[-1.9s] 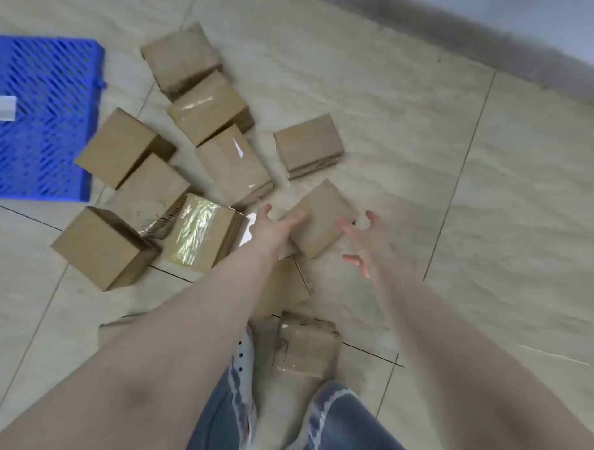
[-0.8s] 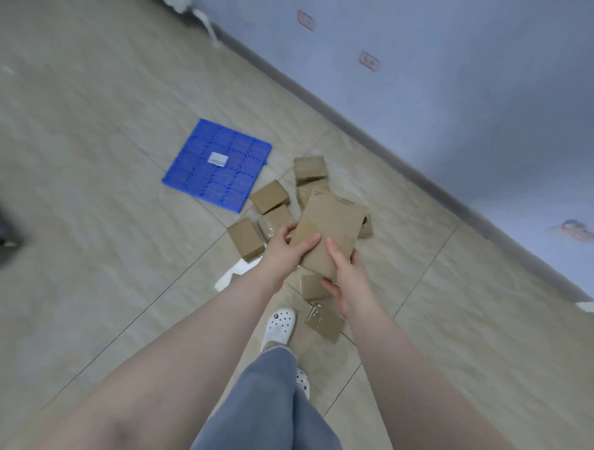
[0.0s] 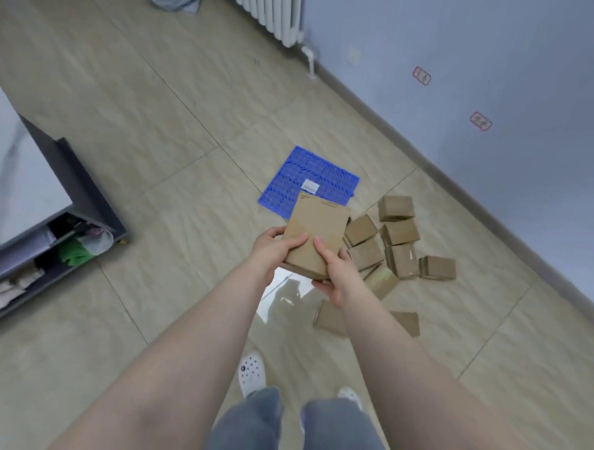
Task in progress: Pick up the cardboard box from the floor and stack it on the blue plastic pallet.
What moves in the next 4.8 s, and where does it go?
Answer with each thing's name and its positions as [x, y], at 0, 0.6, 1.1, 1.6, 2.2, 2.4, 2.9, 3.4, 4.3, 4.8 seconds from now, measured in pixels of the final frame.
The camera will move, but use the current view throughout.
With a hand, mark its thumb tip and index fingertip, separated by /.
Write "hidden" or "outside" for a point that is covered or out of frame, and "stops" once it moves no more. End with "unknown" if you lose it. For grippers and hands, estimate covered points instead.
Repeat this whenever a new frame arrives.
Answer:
plain brown cardboard box: [315, 234] [288, 138] [297, 110] [296, 150] [302, 158] stops
left hand: [307, 233]/[295, 228] [277, 116]/[267, 120] [289, 85]/[281, 93] [291, 138]/[287, 139] [296, 151]/[292, 151] [298, 149]/[287, 148] [297, 118]/[294, 115] [316, 95]/[314, 107] [370, 255]/[363, 258] [435, 258]/[419, 262]
right hand: [312, 238]/[319, 239] [280, 122]/[288, 134] [291, 87]/[296, 101] [292, 138]/[296, 144] [298, 151]/[302, 156] [299, 149]/[309, 159] [311, 126]/[308, 133] [331, 114]/[325, 116] [399, 307]/[387, 313] [469, 316]/[451, 321]

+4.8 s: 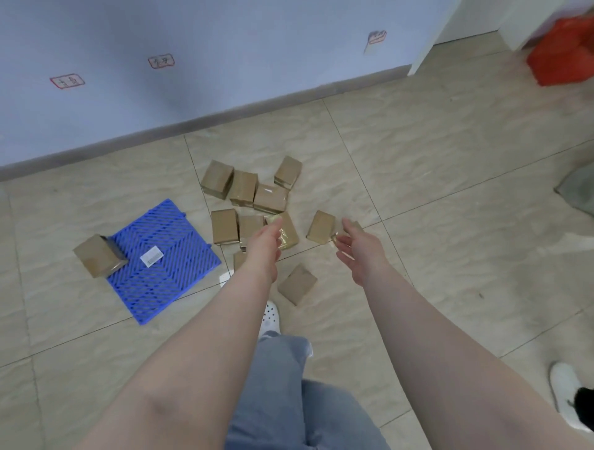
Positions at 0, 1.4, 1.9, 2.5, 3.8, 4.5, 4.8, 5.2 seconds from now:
cardboard box with white streak: [270, 198] [270, 198] [285, 186] [252, 179] [17, 308] [87, 234] [120, 236] [125, 234]
left hand: [283, 218]/[280, 227] [267, 198]/[250, 206] [280, 187]/[262, 193] [248, 173]/[215, 180] outside [83, 244]/[96, 255] [118, 247]/[125, 252] [123, 244]/[129, 248]
right hand: [341, 219]/[339, 228] [276, 196]/[283, 189] [294, 186]/[297, 179] [264, 169]/[283, 150] outside/[51, 298] [80, 238]/[101, 231] [118, 241]/[129, 235] [124, 238]/[131, 235]

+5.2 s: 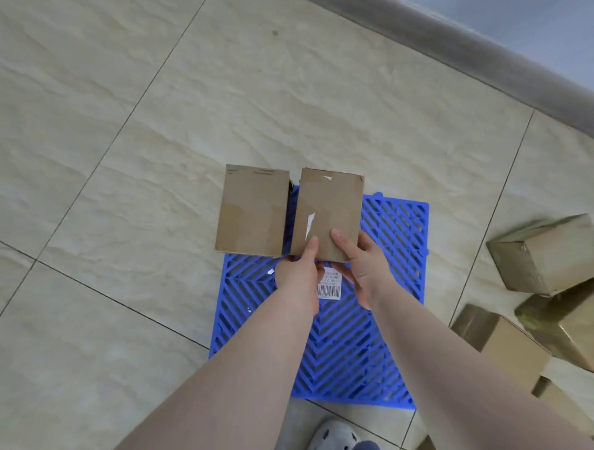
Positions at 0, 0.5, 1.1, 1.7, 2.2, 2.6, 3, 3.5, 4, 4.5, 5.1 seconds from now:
left hand: [317, 239]/[311, 246] [312, 247]/[308, 261] unknown

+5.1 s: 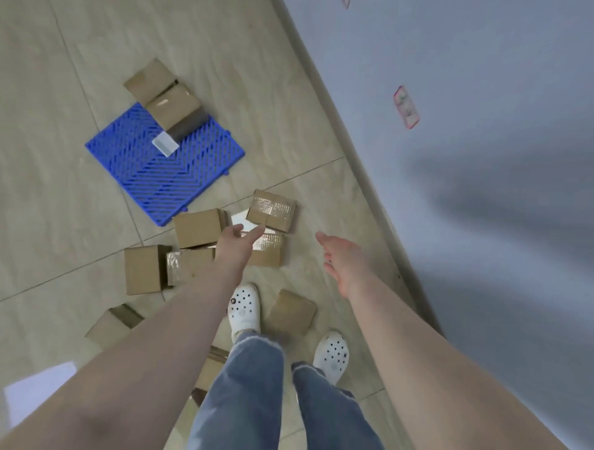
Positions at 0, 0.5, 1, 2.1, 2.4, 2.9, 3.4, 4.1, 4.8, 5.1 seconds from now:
cardboard box with clear tape: [272, 211] [278, 211] [313, 216] outside outside outside outside outside [187, 137] [205, 144]
left hand: [264, 224]/[245, 224] [274, 207]/[257, 206] [302, 210]/[267, 187] outside unknown
right hand: [314, 233]/[324, 239] [286, 212]/[288, 217] [322, 219]/[339, 218] outside unknown

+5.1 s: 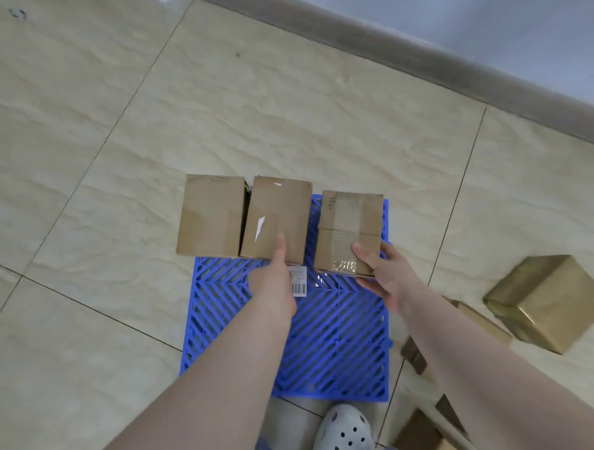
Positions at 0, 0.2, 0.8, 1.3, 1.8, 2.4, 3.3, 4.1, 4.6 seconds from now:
cardboard box with clear tape: [350, 233] [344, 225] [336, 223] stops
left hand: [285, 237]/[286, 262] [282, 232]/[278, 249] [291, 248]/[284, 276] outside unknown
right hand: [353, 244]/[366, 239] [344, 237]/[352, 232] [360, 239]/[384, 245] outside unknown

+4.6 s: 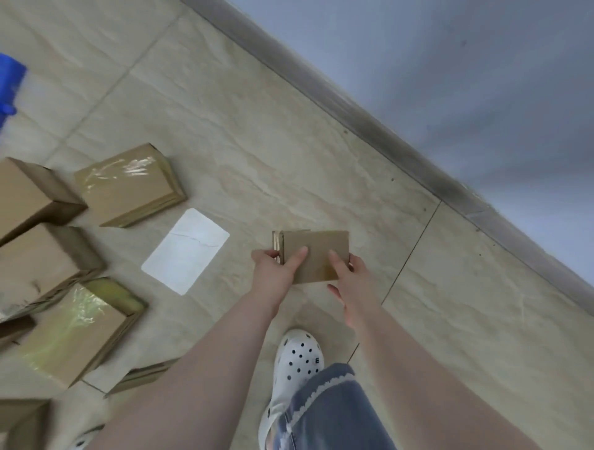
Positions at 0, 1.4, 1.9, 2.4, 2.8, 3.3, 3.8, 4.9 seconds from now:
small brown cardboard box: [314, 255] hidden hidden hidden hidden outside outside outside

